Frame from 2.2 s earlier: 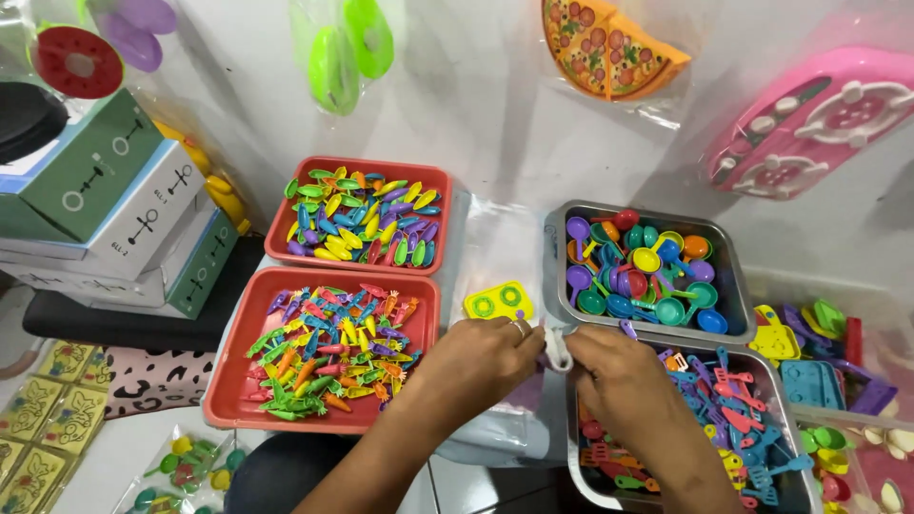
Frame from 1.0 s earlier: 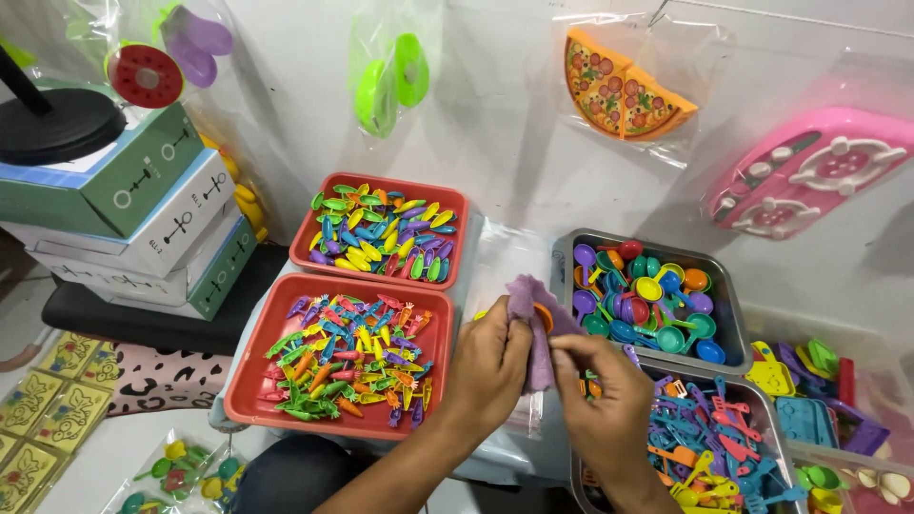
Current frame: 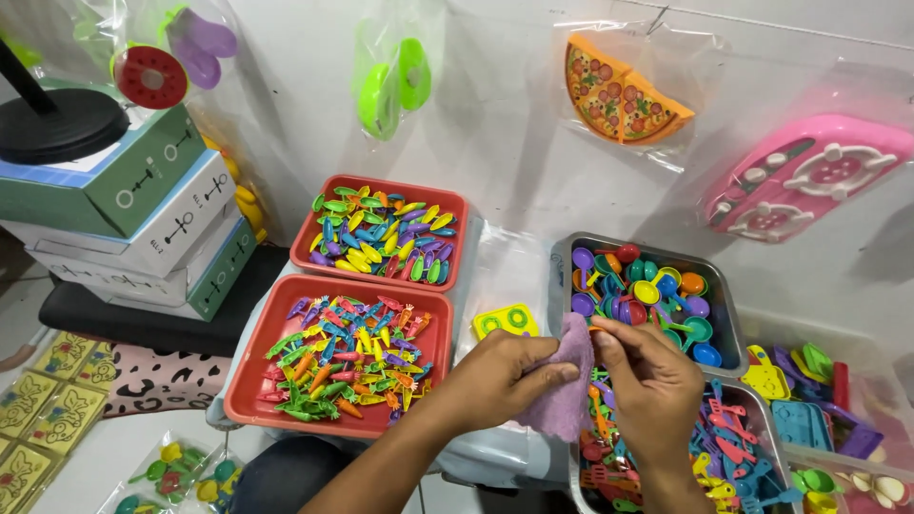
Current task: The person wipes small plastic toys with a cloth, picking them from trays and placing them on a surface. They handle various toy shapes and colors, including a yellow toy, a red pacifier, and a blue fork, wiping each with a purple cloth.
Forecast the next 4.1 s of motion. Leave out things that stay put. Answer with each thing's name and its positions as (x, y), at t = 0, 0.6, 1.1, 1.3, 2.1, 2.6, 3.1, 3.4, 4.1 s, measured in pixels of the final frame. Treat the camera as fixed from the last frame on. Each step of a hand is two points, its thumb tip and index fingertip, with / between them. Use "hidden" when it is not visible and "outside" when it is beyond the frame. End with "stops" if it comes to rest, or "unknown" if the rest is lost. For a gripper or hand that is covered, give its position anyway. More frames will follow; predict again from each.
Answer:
purple cloth: (563, 383) (554, 343) (427, 270) (433, 265) (463, 273) (462, 272) (465, 273) (469, 275) (471, 282)
orange toy frying pan: (593, 330) (584, 352) (546, 364) (516, 314) (504, 288) stops
left hand: (567, 376)/(533, 384) (542, 327)/(542, 357) (363, 232)/(432, 233) (421, 244)/(426, 254) (435, 248)/(457, 270) (436, 246)/(456, 256) (435, 247)/(454, 249) (444, 248)/(457, 251) (443, 253)/(460, 260)
right hand: (599, 341)/(595, 323) (601, 341)/(609, 323) (544, 352)/(544, 347) (524, 313)/(532, 290) (592, 396)/(593, 387) (703, 403)/(700, 376) (713, 428)/(711, 401) (681, 430)/(680, 410) (660, 413)/(674, 401)

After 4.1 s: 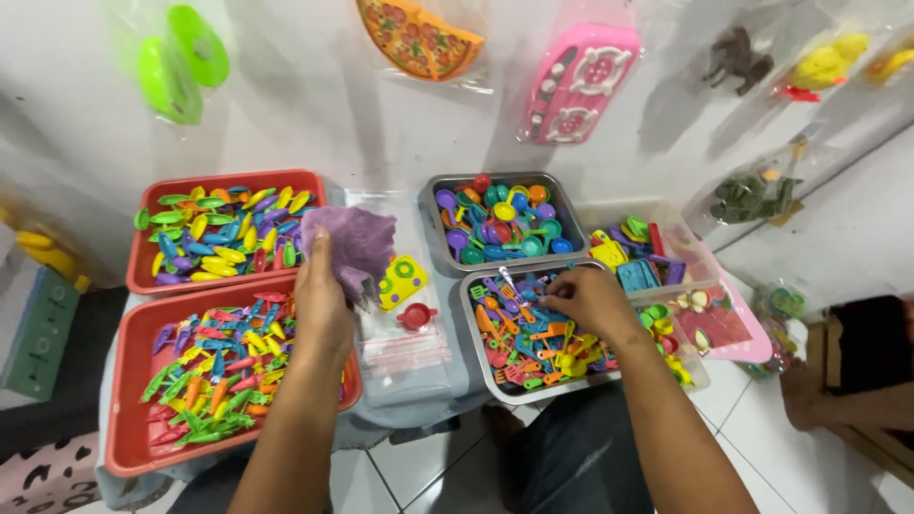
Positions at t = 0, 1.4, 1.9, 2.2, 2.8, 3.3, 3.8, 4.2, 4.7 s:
purple cloth: (354, 246) (433, 281) (459, 302) (471, 303) (462, 295) (424, 268) (463, 300) (477, 307) (449, 303)
blue toy cutlery set (fork, spoon, knife): (531, 297) (472, 278) (488, 293) (493, 285) (485, 284) (469, 271) (484, 249) (472, 256) (454, 251)
left hand: (317, 224)/(337, 230) (435, 271)/(438, 281) (466, 288)/(464, 287) (475, 283)/(457, 303) (457, 269)/(463, 276) (398, 239)/(422, 240) (429, 275)/(460, 269) (464, 282)/(466, 274) (428, 255)/(442, 273)
right hand: (545, 307)/(552, 295) (475, 243)/(469, 235) (486, 269)/(488, 242) (480, 267)/(474, 254) (473, 283)/(457, 268) (492, 260)/(489, 247) (507, 246)/(508, 237) (487, 261)/(488, 252) (475, 279)/(471, 268)

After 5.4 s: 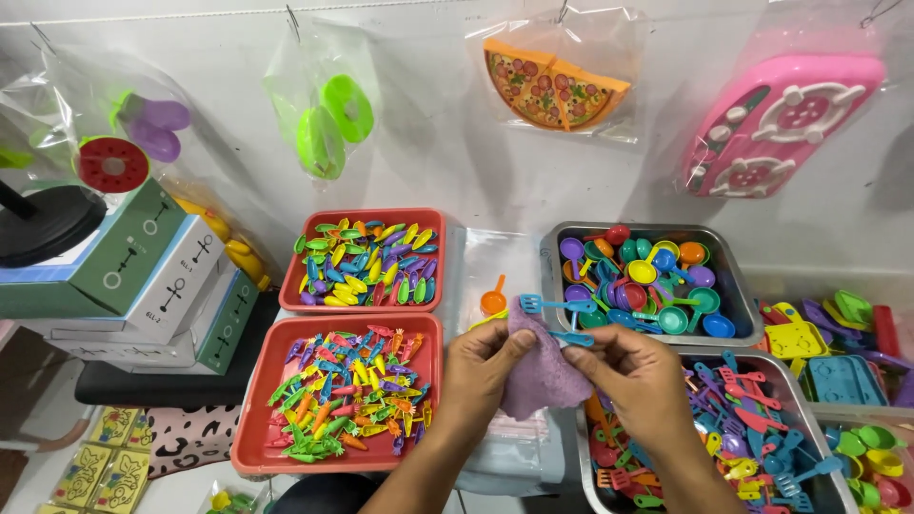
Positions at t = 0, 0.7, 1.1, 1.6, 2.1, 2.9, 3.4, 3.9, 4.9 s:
purple cloth: (541, 371) (552, 376) (548, 370) (545, 373) (543, 351) (529, 351) (538, 364) (565, 383) (540, 377)
blue toy cutlery set (fork, spoon, knife): (560, 320) (573, 316) (572, 322) (575, 320) (573, 323) (605, 318) (584, 332) (589, 324) (577, 365)
left hand: (528, 339)/(535, 334) (544, 344)/(549, 337) (544, 350)/(542, 354) (527, 339)/(543, 333) (540, 346)/(549, 334) (505, 326)/(520, 317) (498, 327)/(529, 320) (554, 361)/(552, 352) (547, 385)/(546, 369)
right hand: (576, 358)/(575, 339) (575, 355)/(580, 341) (571, 361)/(570, 355) (579, 355)/(583, 346) (567, 362)/(565, 346) (600, 346)/(595, 331) (590, 357)/(609, 326) (594, 347)/(596, 329) (585, 368)/(589, 352)

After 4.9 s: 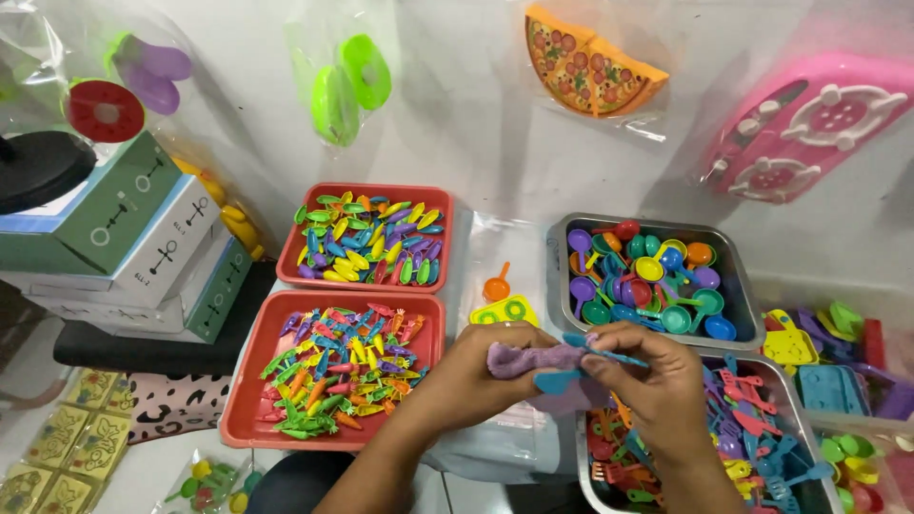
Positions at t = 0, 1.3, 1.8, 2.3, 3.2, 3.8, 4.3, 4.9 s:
purple cloth: (546, 374) (544, 370) (488, 304) (472, 311) (699, 298) (669, 305) (656, 307) (661, 307)
blue toy cutlery set (fork, spoon, knife): (583, 364) (552, 354) (619, 288) (478, 341) stops
left hand: (553, 383)/(552, 366) (546, 362)/(547, 355) (475, 294)/(482, 284) (459, 289)/(459, 267) (370, 276)/(367, 260) (396, 243)/(403, 226) (401, 238)/(406, 214) (403, 227)/(407, 223)
right hand: (588, 366)/(594, 351) (578, 358)/(579, 338) (644, 313)/(646, 294) (551, 317)/(548, 287) (707, 331)/(714, 293) (678, 311)/(682, 286) (666, 315)/(665, 293) (668, 314)/(667, 293)

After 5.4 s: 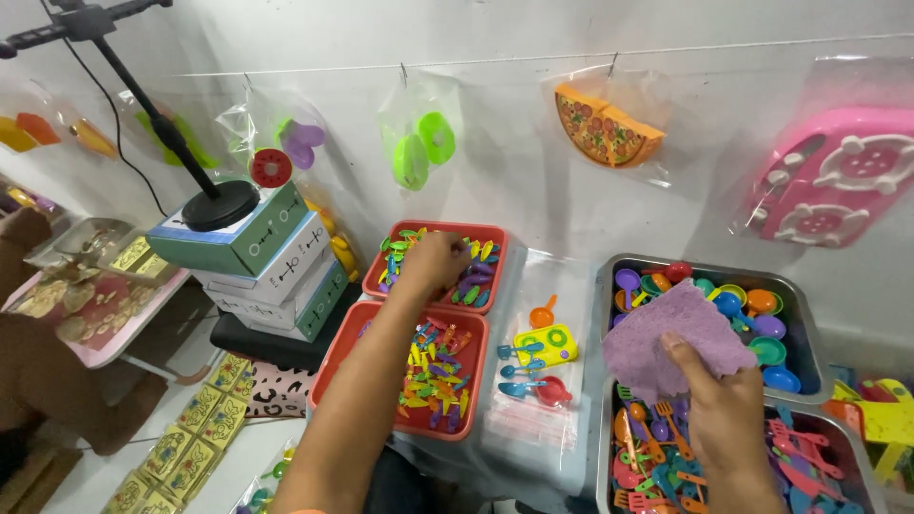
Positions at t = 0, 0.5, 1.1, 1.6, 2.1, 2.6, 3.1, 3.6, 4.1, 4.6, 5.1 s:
purple cloth: (671, 340) (652, 339) (571, 376) (542, 354) (536, 365) (553, 378) (546, 376) (585, 347) (533, 378) (559, 388) (553, 393)
small purple toy vegetables: hidden (540, 310) (545, 358) (535, 343) hidden hidden hidden (544, 347) (529, 338) (549, 357) (557, 367)
left hand: (463, 256)/(456, 253) (528, 315)/(532, 306) (554, 373)/(548, 355) (535, 364)/(543, 357) (529, 362)/(522, 341) (529, 368)/(527, 339) (536, 366)/(524, 339) (536, 358)/(529, 339) (534, 365)/(526, 336) (545, 367)/(547, 344) (547, 364)/(538, 327)
right hand: (675, 346)/(678, 325) (637, 350)/(648, 329) (584, 388)/(584, 352) (554, 353)/(550, 329) (555, 367)/(532, 337) (562, 377)/(553, 351) (551, 371)/(541, 349) (606, 345)/(599, 331) (541, 371)/(542, 344) (563, 372)/(565, 355) (558, 378)/(543, 361)

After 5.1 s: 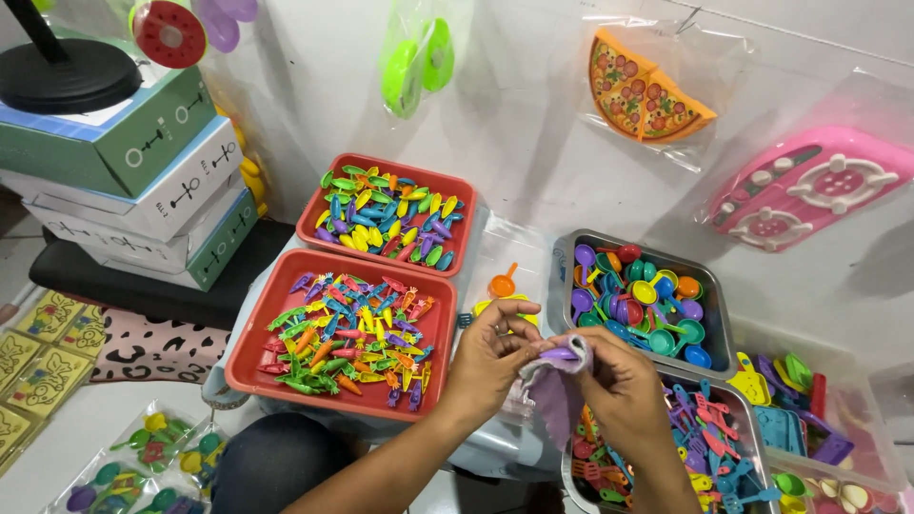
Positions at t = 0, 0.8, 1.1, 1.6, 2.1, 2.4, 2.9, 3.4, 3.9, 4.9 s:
purple cloth: (557, 383) (644, 331) (631, 328) (648, 330) (640, 331) (641, 336) (648, 333) (630, 335) (634, 323) (570, 378)
small purple toy vegetables: (560, 354) (506, 296) (522, 302) (544, 310) stops
left hand: (545, 349)/(535, 308) (495, 304)/(492, 299) (508, 306)/(504, 293) (359, 337)/(359, 309) (284, 360)/(290, 320) (327, 342)/(318, 323) (382, 324)/(396, 306) (371, 302)/(374, 274) (540, 329)/(536, 294) (531, 374)/(544, 357)
right hand: (562, 367)/(548, 348) (686, 324)/(656, 292) (679, 331)/(649, 303) (664, 335)/(663, 318) (652, 340)/(660, 315) (655, 339)/(663, 317) (661, 337)/(668, 311) (644, 338)/(648, 310) (660, 316)/(664, 305) (575, 354)/(580, 343)

